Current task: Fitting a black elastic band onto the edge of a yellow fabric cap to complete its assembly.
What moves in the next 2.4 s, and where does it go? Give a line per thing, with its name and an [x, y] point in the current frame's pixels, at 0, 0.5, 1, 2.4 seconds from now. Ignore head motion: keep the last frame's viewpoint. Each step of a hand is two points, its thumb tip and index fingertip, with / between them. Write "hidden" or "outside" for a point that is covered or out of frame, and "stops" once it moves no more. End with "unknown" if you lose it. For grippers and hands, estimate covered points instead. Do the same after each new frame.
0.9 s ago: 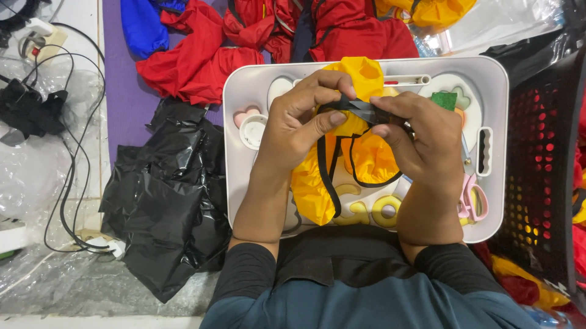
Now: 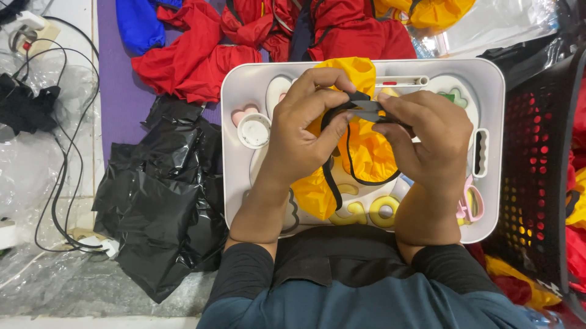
yellow fabric cap with black elastic edge: [346, 137] [345, 137] [346, 136] [348, 122]
black thread snips: [381, 112] [373, 113] [383, 112] [393, 153]
left hand: [349, 114]/[350, 104] [348, 114]/[350, 102] [350, 110]/[349, 103] [339, 99]/[348, 100]
right hand: [375, 121]/[387, 101] [366, 122]/[377, 100] [375, 119]/[393, 101] [373, 119]/[383, 126]

